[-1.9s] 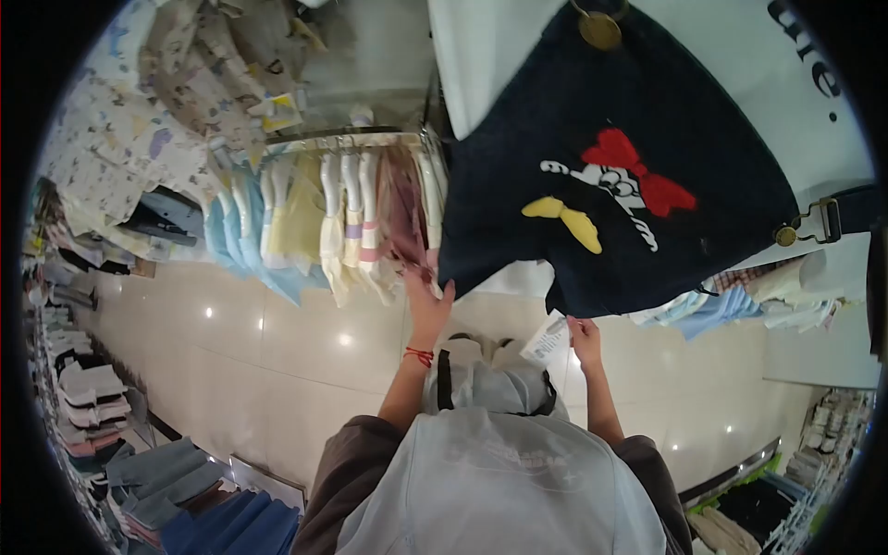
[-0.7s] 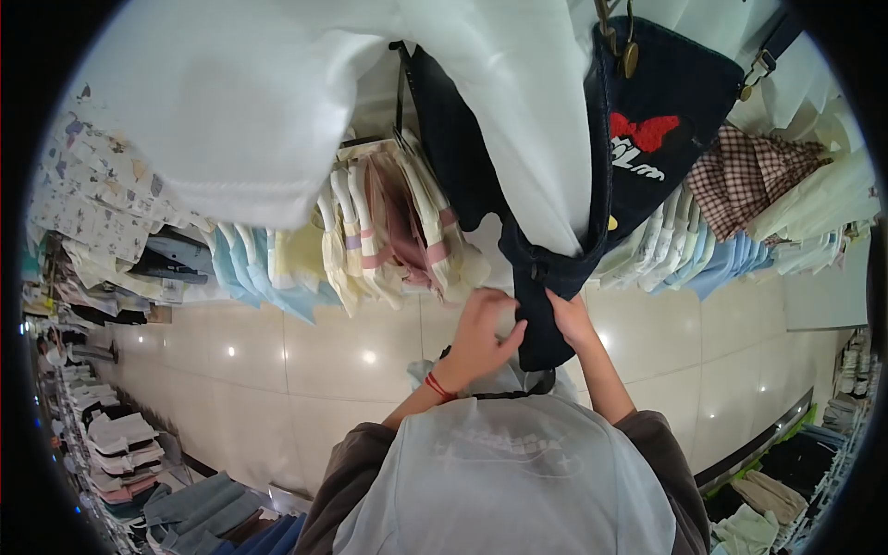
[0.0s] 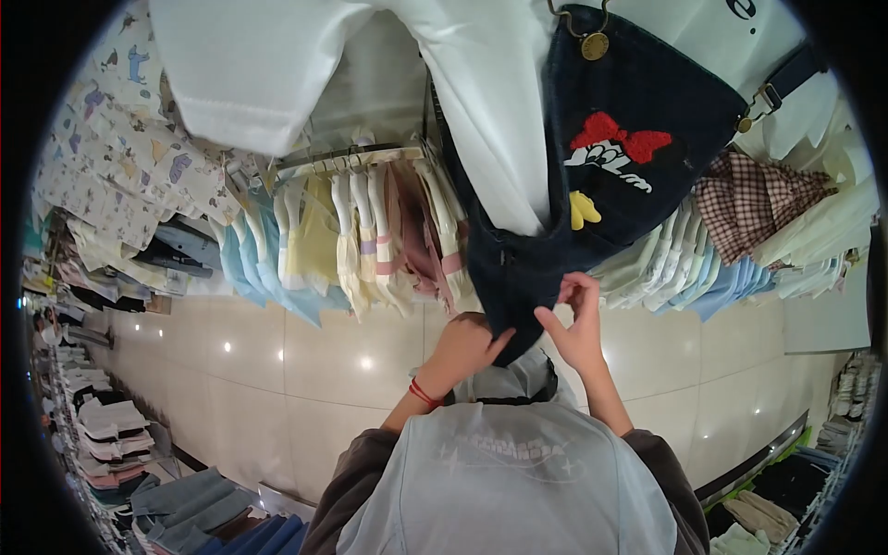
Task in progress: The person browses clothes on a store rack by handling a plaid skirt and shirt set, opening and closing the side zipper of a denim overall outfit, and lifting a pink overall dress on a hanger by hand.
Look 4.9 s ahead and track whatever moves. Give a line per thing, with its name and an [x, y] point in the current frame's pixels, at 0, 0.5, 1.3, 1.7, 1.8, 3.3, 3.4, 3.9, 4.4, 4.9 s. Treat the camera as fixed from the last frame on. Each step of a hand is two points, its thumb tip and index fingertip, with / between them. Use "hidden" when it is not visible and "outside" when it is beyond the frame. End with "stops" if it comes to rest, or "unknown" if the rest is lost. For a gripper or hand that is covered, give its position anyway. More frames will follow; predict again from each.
denim overall outfit with white T-shirt: [590, 139] [611, 150] [621, 149] [623, 150] [620, 146] [626, 155] [624, 151] [616, 147] stops
left hand: [513, 334]/[494, 328] [517, 316]/[490, 287] [499, 319]/[480, 321] [487, 302]/[474, 308] [490, 303]/[478, 308] [484, 307]/[461, 308] [485, 305]/[462, 306] [509, 331]/[543, 304] [508, 327]/[525, 322] [514, 344]/[523, 330]
right hand: [542, 303]/[564, 281] [533, 305]/[544, 297] [534, 318]/[547, 323] [546, 330]/[559, 336] [534, 336]/[549, 341] [561, 330]/[572, 320] [554, 326]/[566, 315] [525, 338]/[543, 322] [537, 343]/[556, 326] [519, 352]/[540, 333]

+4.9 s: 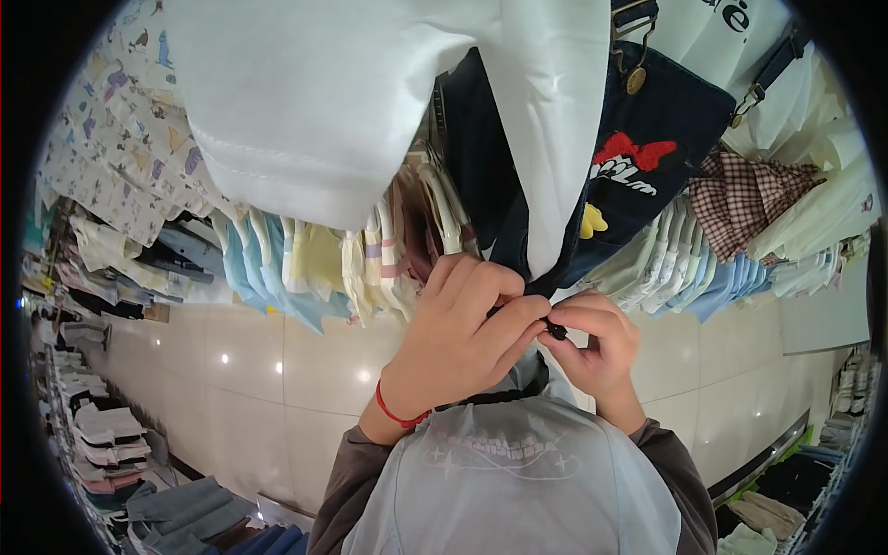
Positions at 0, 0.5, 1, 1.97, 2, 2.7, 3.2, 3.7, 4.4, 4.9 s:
denim overall outfit with white T-shirt: [613, 146] [618, 146] [621, 143] [610, 120] [609, 120] [608, 111] [620, 140] [586, 182] [637, 167] [635, 179]
left hand: [527, 325]/[537, 308] [553, 322]/[560, 311] [544, 311]/[542, 298] [503, 270]/[482, 255] [501, 262]/[480, 247] [571, 222]/[546, 172] [601, 247]/[599, 228] [588, 289]/[598, 277] [642, 304]/[635, 286] [660, 331]/[655, 322]
right hand: [531, 334]/[552, 311] [572, 329]/[582, 316] [579, 336]/[598, 334] [571, 314]/[581, 291] [572, 311]/[580, 290] [567, 236]/[570, 219] [648, 284]/[658, 284] [632, 300]/[634, 295] [673, 324]/[676, 305] [685, 317]/[681, 317]

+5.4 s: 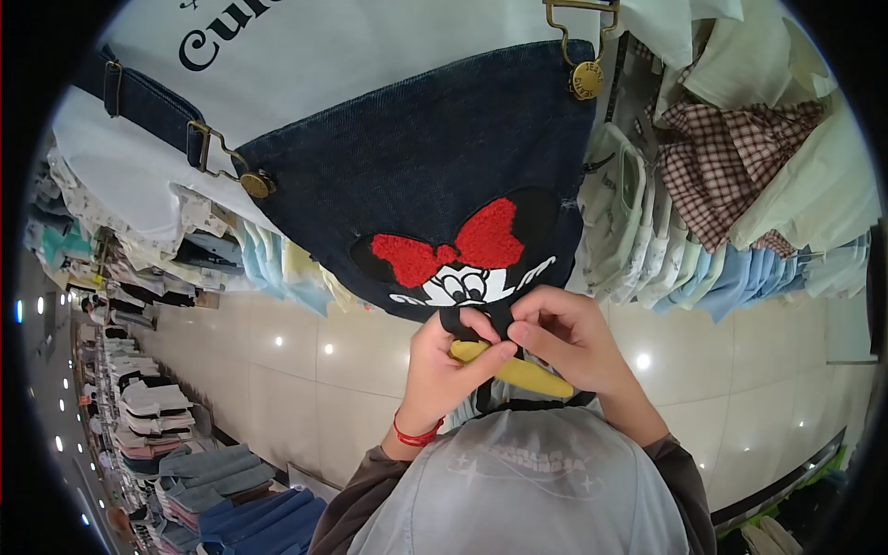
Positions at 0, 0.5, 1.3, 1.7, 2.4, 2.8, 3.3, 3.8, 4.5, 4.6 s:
denim overall outfit with white T-shirt: [423, 173] [447, 171] [439, 158] [430, 164] [403, 168] [367, 178] [418, 141] [437, 137] [424, 135] [427, 131]
left hand: [503, 345]/[493, 335] [509, 341]/[511, 322] [500, 322]/[511, 327] [492, 322]/[494, 342] [406, 302]/[406, 319] [380, 275]/[380, 280] [554, 309]/[558, 274] [552, 296]/[553, 270] [555, 326]/[570, 301] [558, 328]/[568, 308]
right hand: [513, 329]/[512, 326] [541, 346]/[495, 352] [517, 393]/[534, 386] [525, 402]/[553, 400] [554, 302]/[570, 284] [555, 224]/[561, 212] [561, 302]/[573, 289] [592, 324]/[606, 304] [578, 331]/[586, 317] [581, 332]/[589, 320]

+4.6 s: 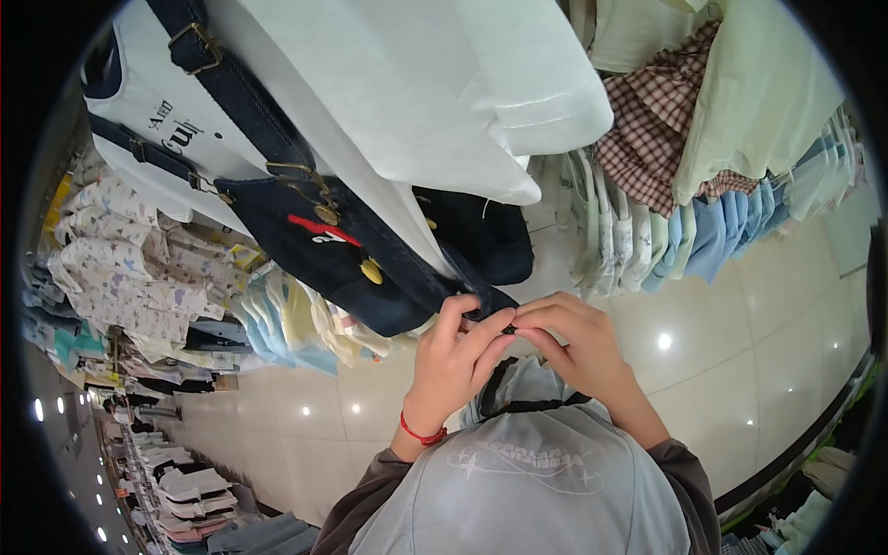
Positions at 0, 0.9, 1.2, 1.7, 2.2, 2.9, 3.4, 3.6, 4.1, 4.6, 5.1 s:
denim overall outfit with white T-shirt: [344, 201] [348, 216] [346, 213] [345, 219] [344, 224] [359, 219] [397, 167] [404, 154] [427, 128] [362, 169] [343, 175]
left hand: [506, 336]/[507, 315] [505, 337]/[503, 312] [493, 339]/[493, 325] [482, 337]/[490, 319] [485, 347]/[488, 319] [517, 394]/[519, 352] [332, 269]/[301, 240] [314, 283]/[298, 243] [315, 309]/[306, 300] [423, 378]/[413, 353] [458, 359]/[462, 348]
right hand: [523, 333]/[526, 321] [510, 334]/[518, 321] [510, 340]/[513, 331] [507, 366]/[520, 353] [495, 349]/[504, 332] [521, 331]/[519, 307] [567, 229]/[566, 231] [579, 209]/[589, 206] [554, 238]/[570, 220] [504, 343]/[515, 344] [483, 369]/[482, 360]

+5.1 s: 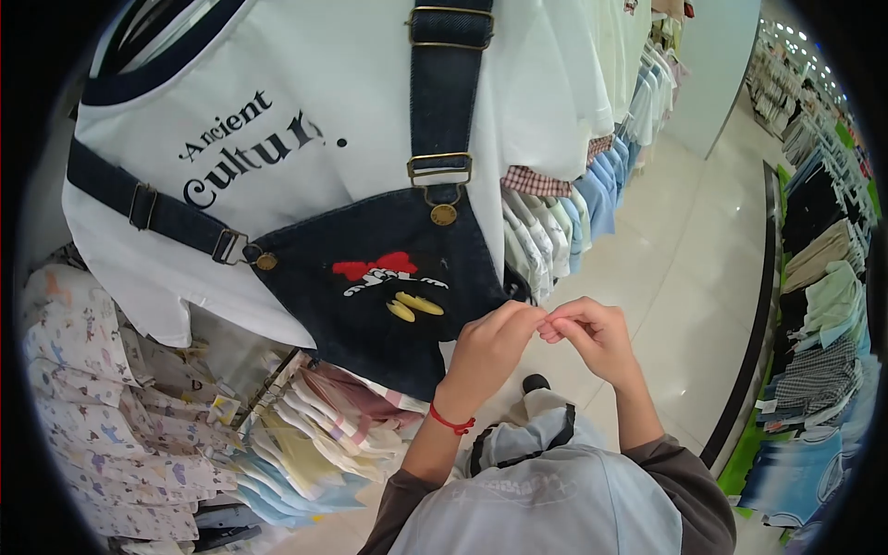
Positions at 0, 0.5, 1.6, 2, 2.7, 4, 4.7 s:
denim overall outfit with white T-shirt: [364, 239] [359, 216] [327, 237] [360, 227] [398, 215] [404, 219] [349, 258]
left hand: [537, 328]/[538, 314] [524, 301]/[527, 285] [470, 256]/[451, 228] [500, 257]/[488, 239] [526, 256]/[525, 243] [537, 267]/[530, 259] [513, 265]/[503, 255]
right hand: [558, 322]/[552, 317] [500, 218]/[500, 179] [460, 241]/[452, 226] [511, 246]/[505, 238] [543, 251]/[553, 229] [554, 254]/[549, 203] [451, 218]/[449, 202]

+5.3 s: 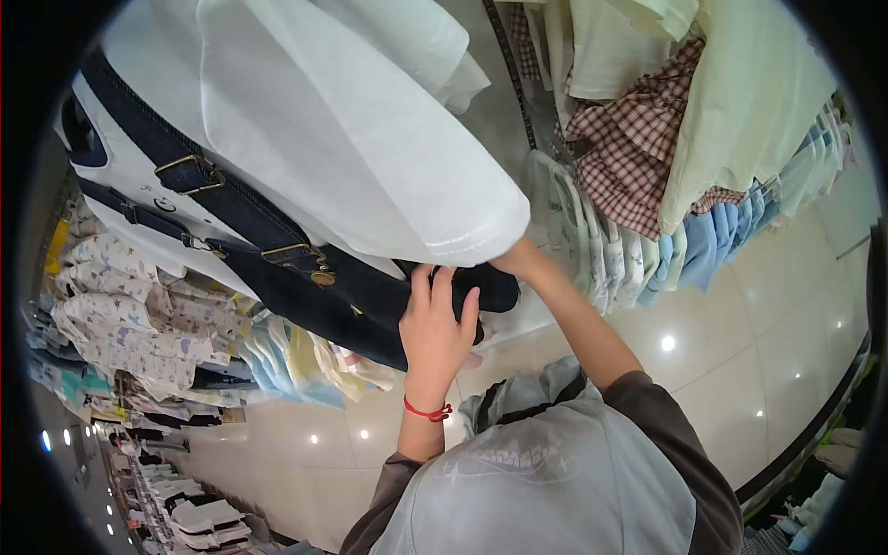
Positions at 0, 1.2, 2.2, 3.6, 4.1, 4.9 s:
left hand: [470, 291]/[451, 262] [534, 325]/[528, 309] [535, 356]/[529, 346] [540, 357]/[542, 343] [526, 350]/[526, 324] [432, 343]/[419, 315]
right hand: [465, 236]/[472, 215] [552, 335]/[554, 319] [549, 356]/[570, 336] [555, 356]/[583, 335] [538, 350]/[546, 332] [540, 348]/[551, 329]

